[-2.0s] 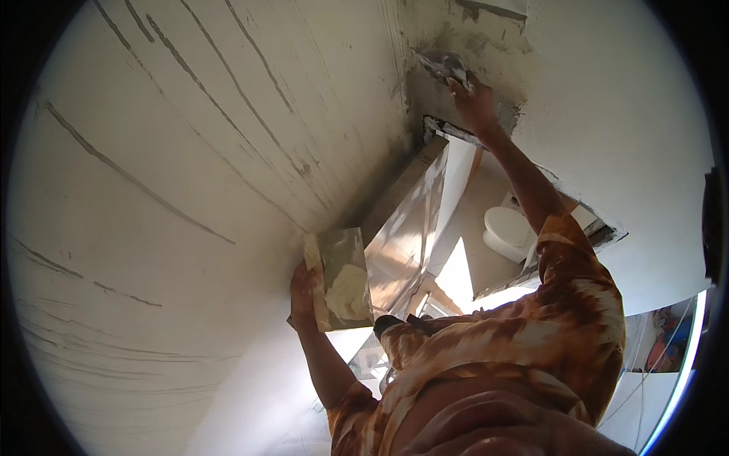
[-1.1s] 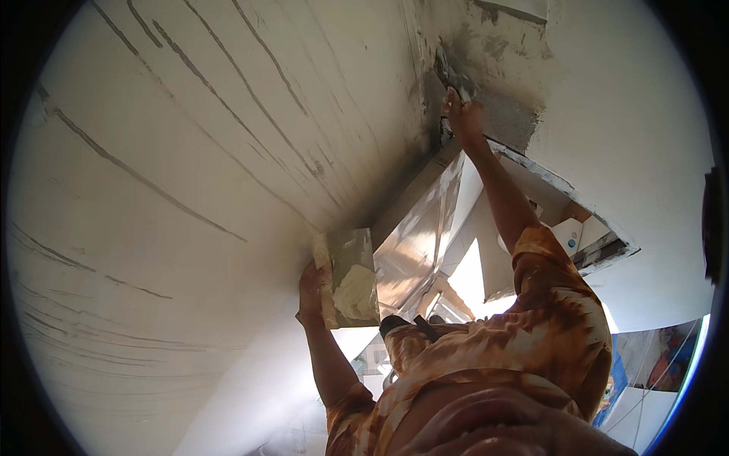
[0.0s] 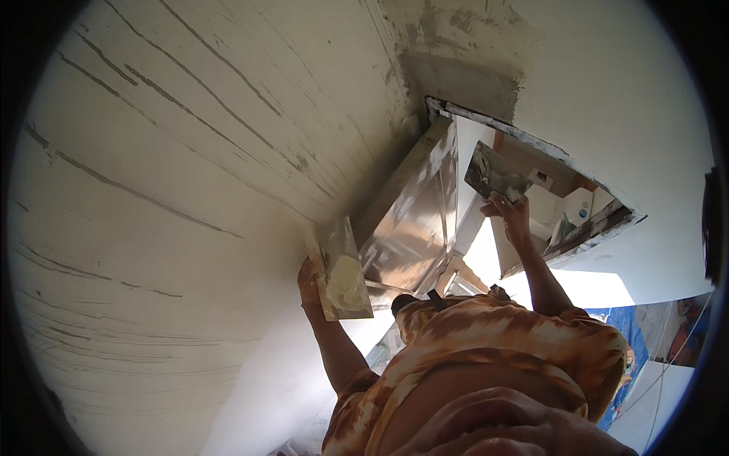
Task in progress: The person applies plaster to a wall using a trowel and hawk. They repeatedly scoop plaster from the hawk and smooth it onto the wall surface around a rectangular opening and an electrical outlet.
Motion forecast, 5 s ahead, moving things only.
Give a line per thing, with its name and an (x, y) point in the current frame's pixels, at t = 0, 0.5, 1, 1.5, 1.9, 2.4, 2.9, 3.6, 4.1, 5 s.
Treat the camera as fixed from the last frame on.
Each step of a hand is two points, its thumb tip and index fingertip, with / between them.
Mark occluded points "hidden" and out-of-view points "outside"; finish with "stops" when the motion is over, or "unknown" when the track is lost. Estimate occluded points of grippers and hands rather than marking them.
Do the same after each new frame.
metal hawk with plaster: (341, 270) (331, 269) (336, 268) (338, 270) (339, 271) (338, 270) (349, 265) (413, 244) (383, 245) (368, 252)
small metal scraper trowel: (496, 174) (398, 93) (447, 96) (450, 110) (454, 113) (449, 103) (474, 182) (451, 237) (482, 168) outside
left hand: (313, 260)/(318, 248) (308, 263)/(314, 251) (308, 260)/(312, 249) (310, 260)/(314, 250) (311, 261)/(316, 251) (309, 259)/(315, 250) (320, 251)/(333, 240) (389, 224)/(404, 222) (363, 237)/(380, 231) (347, 240)/(351, 224)
right hand: (494, 191)/(491, 191) (402, 112)/(409, 104) (454, 108)/(460, 104) (454, 112)/(457, 106) (456, 114)/(459, 110) (465, 117)/(469, 113) (490, 187)/(485, 180) (467, 220)/(444, 241) (481, 181)/(461, 168) outside

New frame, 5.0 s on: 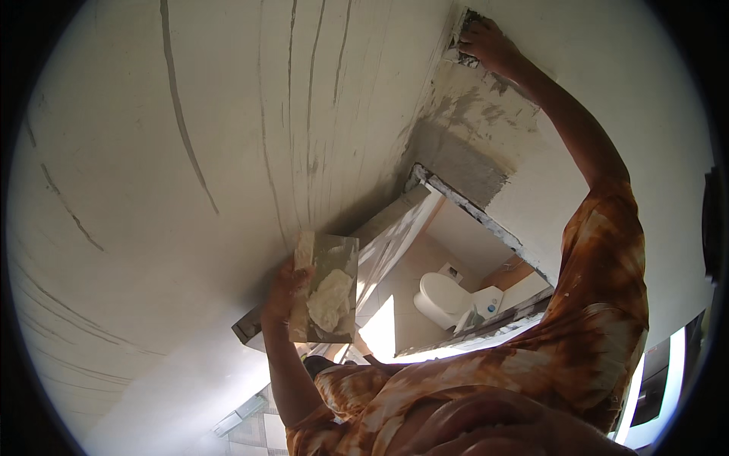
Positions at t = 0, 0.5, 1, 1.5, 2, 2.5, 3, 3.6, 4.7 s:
small metal scraper trowel: (469, 38) (471, 33) (471, 31) (483, 38) (478, 36) (475, 30) (490, 64) (491, 41) (454, 50)
right hand: (478, 54)/(465, 50) (479, 49)/(462, 41) (479, 48)/(459, 38) (486, 53)/(470, 44) (482, 50)/(464, 41) (481, 42)/(464, 32) (492, 75)/(476, 62) (474, 57)/(488, 52) (461, 68)/(458, 56)

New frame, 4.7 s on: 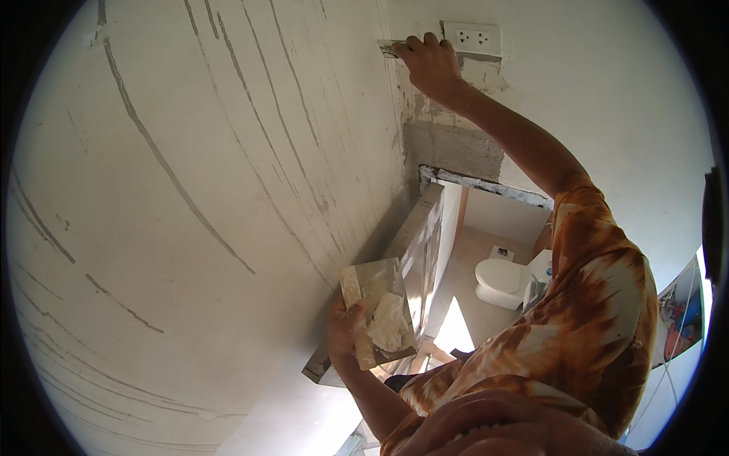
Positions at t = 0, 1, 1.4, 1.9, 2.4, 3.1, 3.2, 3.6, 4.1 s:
small metal scraper trowel: (401, 49) (440, 48) (449, 82) (467, 68) (470, 120) (472, 80) (475, 72) (472, 90) (492, 84)
right hand: (415, 62)/(407, 54) (453, 60)/(442, 60) (457, 94)/(447, 77) (455, 79)/(447, 60) (460, 126)/(452, 106) (460, 86)/(454, 68) (462, 80)/(458, 62) (461, 99)/(454, 81) (481, 92)/(472, 70)

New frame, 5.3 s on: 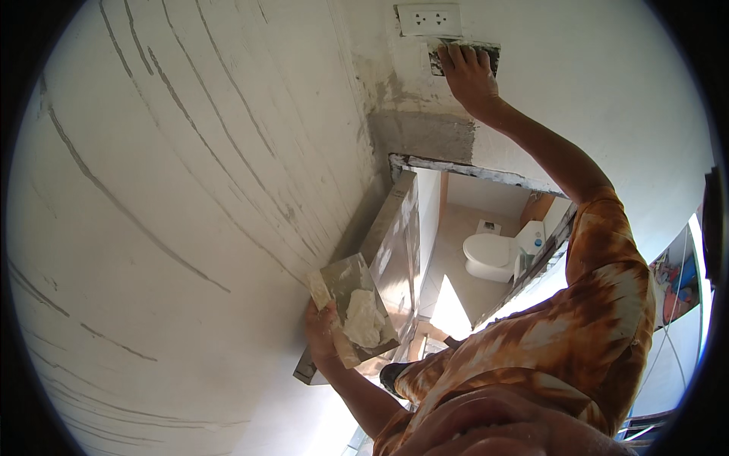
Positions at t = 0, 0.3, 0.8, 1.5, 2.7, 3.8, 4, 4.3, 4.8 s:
metal hawk with plaster: (353, 310) (353, 309) (351, 309) (369, 265) (342, 300) (335, 302) stops
small metal scraper trowel: (464, 59) (461, 78) (459, 84) (414, 247) (487, 58) (494, 71) (471, 66) (489, 75) (485, 94)
left hand: (331, 303)/(328, 286) (330, 304)/(327, 288) (328, 303)/(325, 287) (338, 272)/(348, 255) (316, 298)/(315, 288) stops
right hand: (453, 72)/(445, 50) (448, 86)/(441, 66) (454, 94)/(444, 74) (426, 259)/(400, 254) (489, 73)/(499, 73) (487, 79)/(497, 84) (479, 78)/(490, 81) (485, 84)/(496, 89) (484, 110)/(492, 109)

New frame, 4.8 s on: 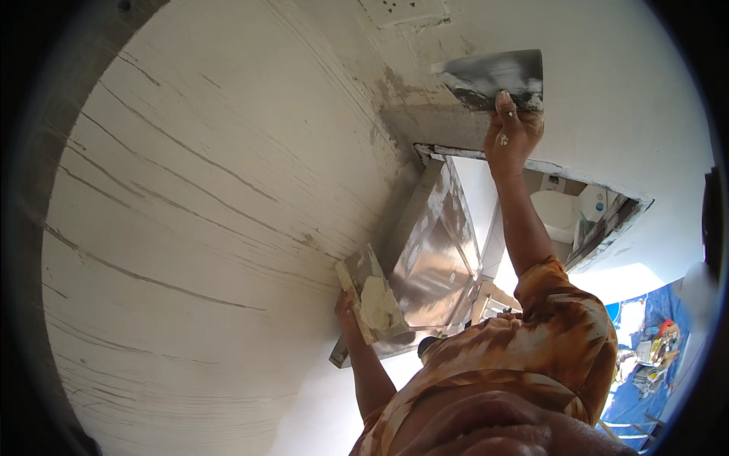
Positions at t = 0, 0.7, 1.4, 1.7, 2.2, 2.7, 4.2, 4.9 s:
metal hawk with plaster: (371, 295) (387, 294) (386, 291) (386, 291) (385, 291) (386, 292) (385, 290) (388, 286)
small metal scraper trowel: (496, 80) (433, 119) (430, 117) (415, 117) (439, 128) (446, 58) (428, 117) (405, 264)
left hand: (349, 291)/(352, 283) (360, 293)/(361, 277) (362, 288)/(364, 274) (363, 288)/(365, 275) (362, 287)/(363, 273) (363, 288)/(361, 273) (363, 290)/(365, 275) (363, 281)/(368, 271)
right hand: (496, 102)/(507, 98) (468, 133)/(460, 130) (462, 143)/(459, 138) (450, 136)/(447, 131) (439, 152)/(431, 140) (435, 80)/(422, 60) (439, 147)/(433, 137) (427, 255)/(405, 274)

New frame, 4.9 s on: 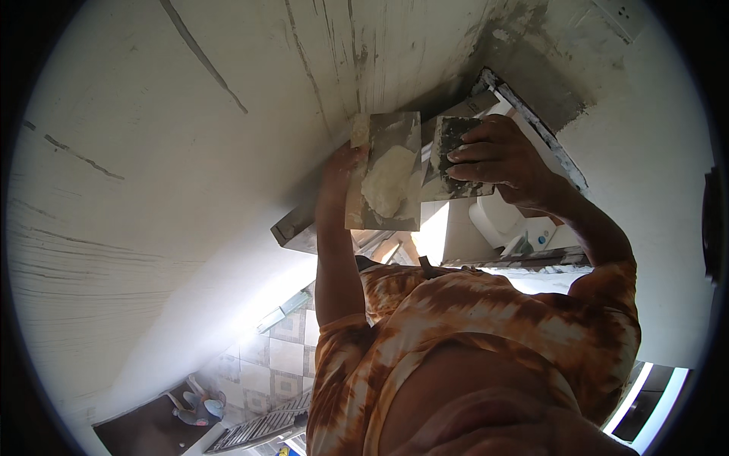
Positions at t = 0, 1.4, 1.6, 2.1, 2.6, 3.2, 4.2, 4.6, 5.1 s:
metal hawk with plaster: (385, 172) (371, 189) stops
small metal scraper trowel: (458, 157) (619, 52) (611, 54) (597, 36) (579, 52) (583, 73) (577, 42) (613, 68) (575, 31)
left hand: (363, 151)/(368, 144) (354, 168)/(357, 154) (352, 171)/(357, 155) (353, 171)/(358, 154) (351, 172)/(355, 157) stops
right hand: (485, 164)/(456, 167) (601, 52)/(603, 30) (596, 60)/(595, 34) (579, 38)/(578, 11) (569, 57)/(562, 27) (571, 76)/(566, 48) (580, 59)/(570, 35) (620, 83)/(607, 55) (581, 48)/(568, 22)

